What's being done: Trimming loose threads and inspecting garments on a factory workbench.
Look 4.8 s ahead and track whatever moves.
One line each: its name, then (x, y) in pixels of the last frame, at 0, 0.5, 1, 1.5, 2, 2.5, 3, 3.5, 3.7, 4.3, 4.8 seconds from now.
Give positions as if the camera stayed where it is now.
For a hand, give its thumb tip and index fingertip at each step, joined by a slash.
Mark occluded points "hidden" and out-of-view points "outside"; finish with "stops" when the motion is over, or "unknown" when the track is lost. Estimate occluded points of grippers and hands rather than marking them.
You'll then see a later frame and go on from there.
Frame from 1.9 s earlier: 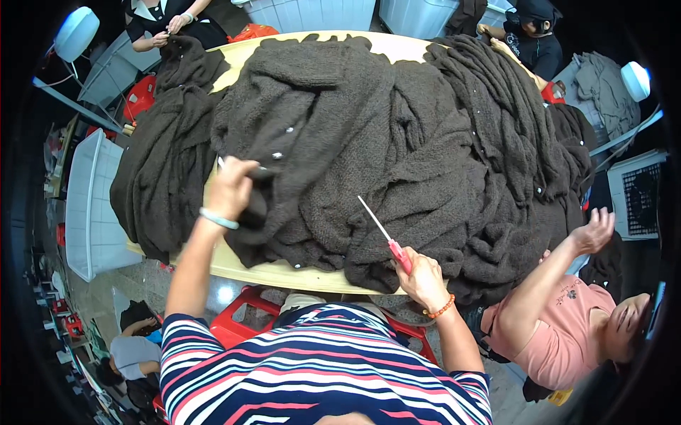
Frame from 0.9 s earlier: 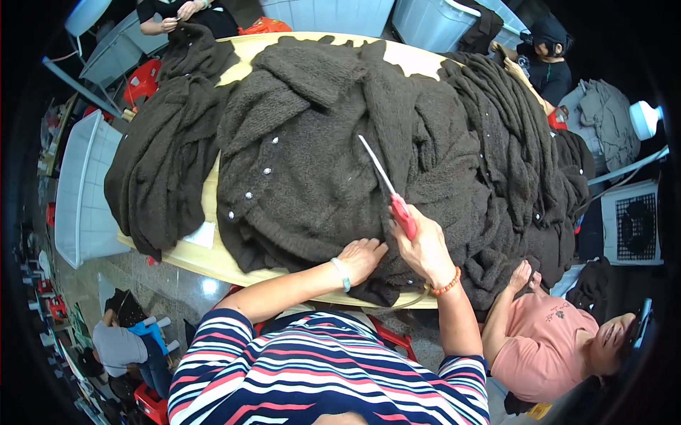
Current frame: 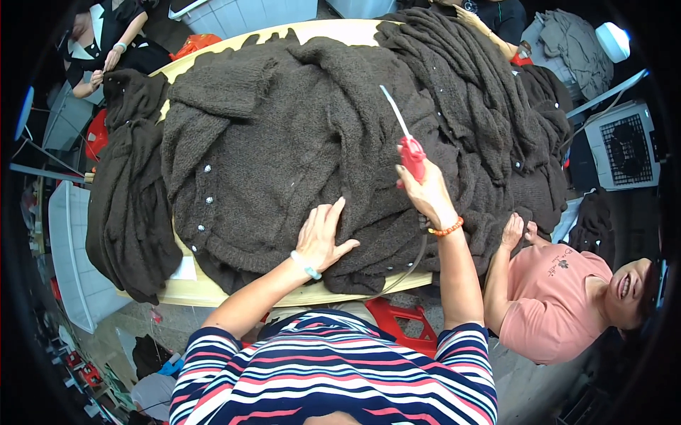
red air blow gun: (411, 152) (419, 161) (415, 194) (346, 263) (373, 238) (373, 219) (353, 203) (343, 247) (362, 234) (372, 213) (378, 215)
dark brown knit cardigan: (287, 165) (274, 159) (272, 159) (271, 163) (275, 162) (275, 157) (271, 156) (270, 158) (270, 161) (276, 157) (269, 173)
left hand: (353, 237)/(346, 200) (236, 204)/(224, 183) (287, 193)/(289, 172) (268, 186)/(274, 180) (303, 180)/(303, 151) (295, 149)/(300, 148) (286, 148)/(299, 150) (283, 160)/(295, 157) (302, 212)/(295, 191) (313, 169)/(292, 130) (305, 223)/(284, 200)
right hand: (399, 167)/(401, 162) (406, 175)/(406, 160) (407, 206)/(409, 188) (352, 279)/(354, 264) (370, 253)/(372, 238) (370, 236)/(378, 227) (354, 221)/(365, 213) (348, 265)/(354, 257) (363, 247)/(370, 239) (370, 227)/(377, 219) (362, 227)/(361, 223)

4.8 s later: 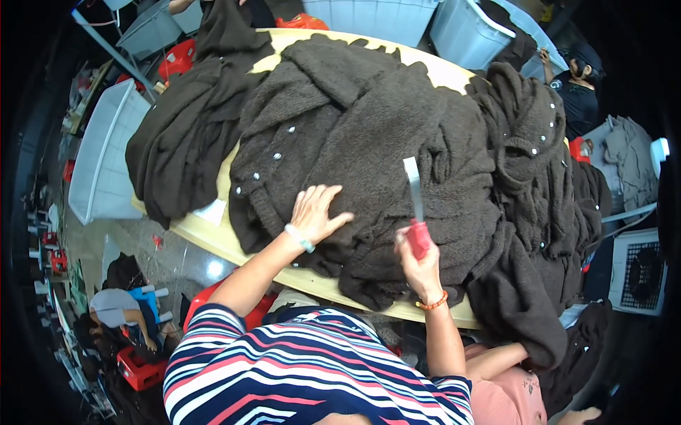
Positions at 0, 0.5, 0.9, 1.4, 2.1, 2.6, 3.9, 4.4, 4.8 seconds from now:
red air blow gun: (418, 233) (402, 234) (375, 207) stops
dark brown knit cardigan: (335, 159) (331, 161) (326, 158) (310, 143) (309, 146) (306, 144) (303, 144) (337, 149) (341, 145)
left hand: (347, 217)/(338, 188) (301, 208)/(304, 208) (303, 221)/(305, 212) (292, 219)/(290, 207) (277, 221)/(277, 223) (269, 222)/(271, 225) (268, 207)/(268, 205) (258, 204)/(259, 207) (259, 203)/(261, 204)
right hand: (399, 237)/(399, 235) (398, 222)/(389, 223) (393, 223)/(421, 204) (300, 225)/(302, 216) (285, 228)/(290, 220) (278, 229)/(279, 219) (271, 233)/(266, 218) (269, 219)/(266, 201) (269, 221)/(269, 205)

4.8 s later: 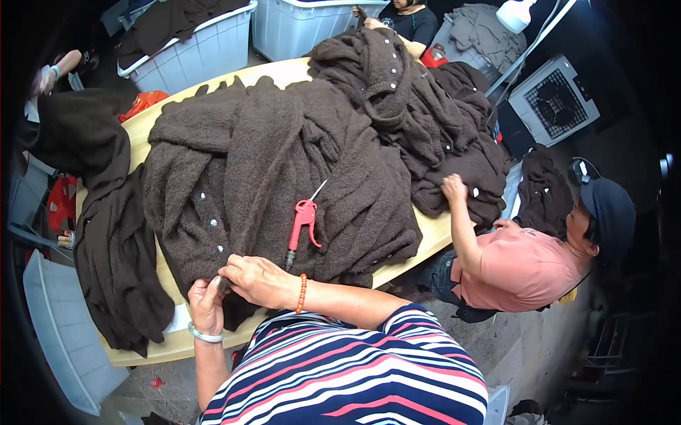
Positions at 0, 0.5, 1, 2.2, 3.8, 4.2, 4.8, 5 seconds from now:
dark brown knit cardigan: (245, 186) (232, 191) (225, 193) (225, 199) stops
left hand: (215, 279)/(218, 278) (229, 292)/(211, 278) (232, 285)/(231, 279) (229, 279)/(228, 274) (211, 292)/(207, 285) (239, 275)/(239, 272) (245, 285)/(241, 280) (242, 286)/(238, 278)
right hand: (234, 286)/(224, 273) (241, 279)/(233, 264) (242, 284)/(234, 273) (246, 282)/(240, 272) (251, 256)/(246, 251) (237, 253)/(244, 261) (246, 278)/(240, 273) (244, 276)/(240, 273)

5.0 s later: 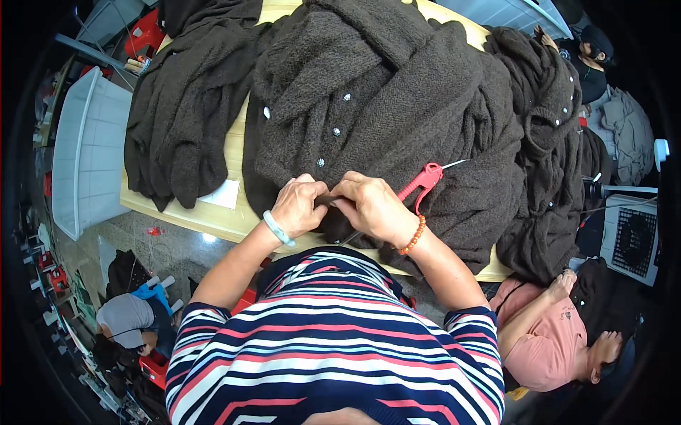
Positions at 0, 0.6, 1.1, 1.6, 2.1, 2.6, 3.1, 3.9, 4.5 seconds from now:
left hand: (321, 205)/(323, 195) (329, 201)/(329, 196) (322, 202)/(324, 197) (314, 168)/(318, 155) (326, 167)/(325, 163) (323, 173)/(326, 173) stops
right hand: (339, 203)/(336, 196) (334, 191)/(338, 192) (338, 202)/(335, 193) (337, 200)/(335, 192) (331, 201)/(330, 192) (334, 192)/(332, 182) (336, 183)/(332, 168) stops

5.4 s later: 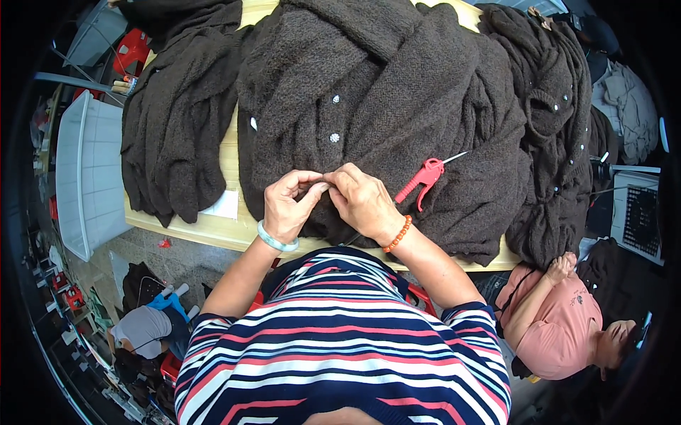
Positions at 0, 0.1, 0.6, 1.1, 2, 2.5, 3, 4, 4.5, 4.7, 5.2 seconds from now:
left hand: (323, 187)/(320, 179) (321, 187)/(320, 180) (329, 201)/(322, 178) (323, 223)/(327, 211) (333, 168)/(329, 161) (320, 175)/(324, 173) (322, 170)/(331, 169) (319, 178)/(325, 171) (319, 185)/(324, 177) (321, 188)/(325, 179) (324, 187)/(324, 183)
right hand: (334, 191)/(330, 180) (335, 189)/(331, 180) (340, 192)/(337, 184) (343, 222)/(339, 213) (345, 213)/(343, 204) (331, 195)/(331, 185) (338, 188)/(334, 167) (333, 185)/(332, 167) (336, 188)/(335, 175) (337, 189)/(337, 177) (340, 193)/(340, 184)

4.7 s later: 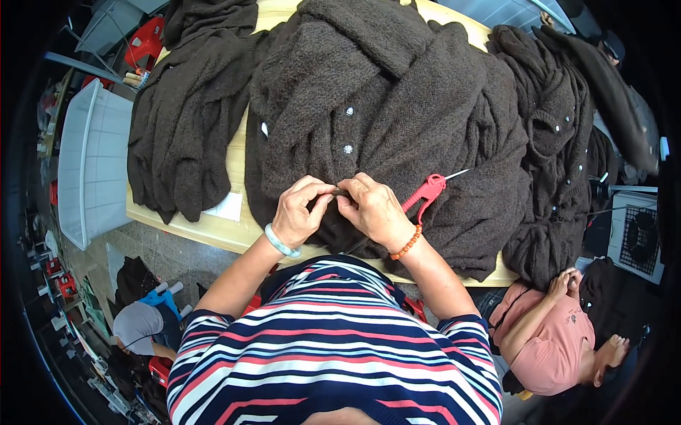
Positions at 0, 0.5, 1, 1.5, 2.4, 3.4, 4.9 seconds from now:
left hand: (326, 196)/(331, 188) (329, 196)/(330, 192) (331, 200)/(333, 195) (331, 194)/(331, 190) (330, 192)/(331, 188) (334, 213)/(331, 206) (336, 210)/(333, 205)
right hand: (342, 199)/(342, 187) (344, 203)/(345, 194) (346, 206)/(346, 194) (350, 206)/(346, 196) (355, 204)/(346, 191) (341, 202)/(339, 202) (346, 203)/(344, 201)

